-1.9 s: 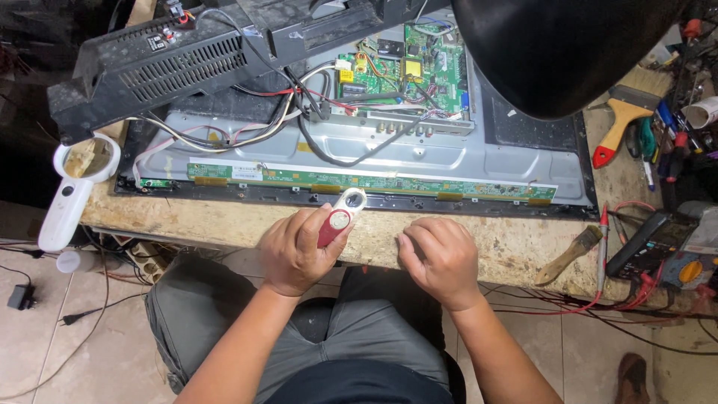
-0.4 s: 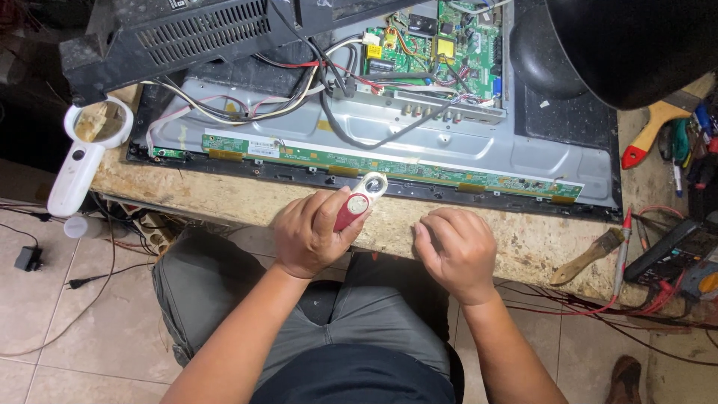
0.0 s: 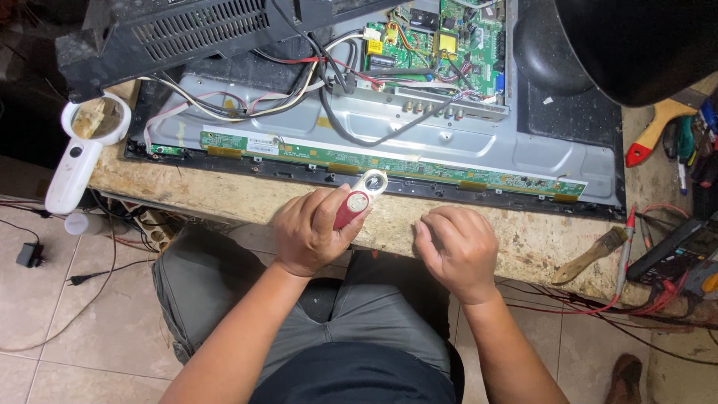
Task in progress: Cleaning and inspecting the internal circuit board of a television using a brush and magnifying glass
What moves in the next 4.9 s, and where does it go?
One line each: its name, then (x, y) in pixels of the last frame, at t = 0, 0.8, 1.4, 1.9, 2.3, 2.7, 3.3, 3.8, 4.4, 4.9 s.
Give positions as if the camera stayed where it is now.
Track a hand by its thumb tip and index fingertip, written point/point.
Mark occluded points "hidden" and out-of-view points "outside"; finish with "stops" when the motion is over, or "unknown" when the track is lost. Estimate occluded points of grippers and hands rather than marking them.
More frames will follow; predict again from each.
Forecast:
right hand: (417, 221)/(423, 219) (416, 222)/(422, 219) (417, 221)/(423, 219) (417, 221)/(423, 218) (418, 222)/(422, 218) (422, 222)/(426, 219) (432, 223)/(436, 224) stops

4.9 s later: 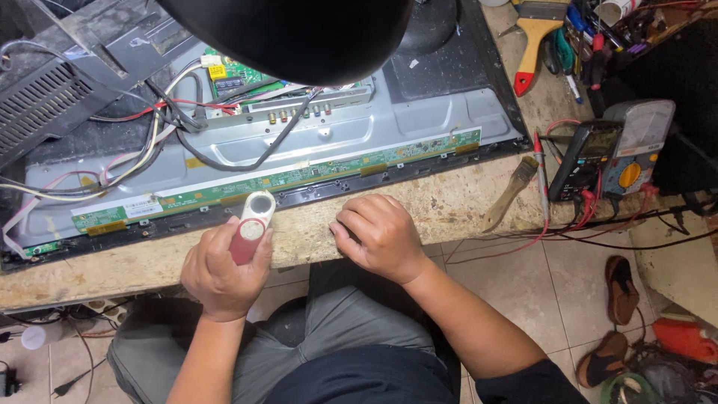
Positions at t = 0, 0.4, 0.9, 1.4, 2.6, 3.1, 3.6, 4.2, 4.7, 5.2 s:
small red and white magnifying loupe: (252, 228) (253, 228) (252, 228) (252, 227) (252, 227) (253, 227) (253, 227) (254, 228) (243, 226) (274, 219)
left hand: (270, 232)/(232, 223) (269, 232)/(232, 223) (270, 233)/(232, 223) (271, 235)/(233, 222) (270, 233)/(231, 221) (270, 234)/(233, 222) (270, 234)/(233, 222) (271, 234)/(233, 221) (269, 228)/(227, 220) (291, 229)/(260, 209)
right hand: (331, 222)/(340, 220) (330, 222)/(338, 220) (331, 223)/(338, 219) (331, 223)/(338, 219) (328, 224)/(336, 219) (330, 223)/(337, 219) (328, 222)/(336, 218) (329, 222)/(337, 218) (377, 222)/(382, 226) (478, 203)/(478, 212)

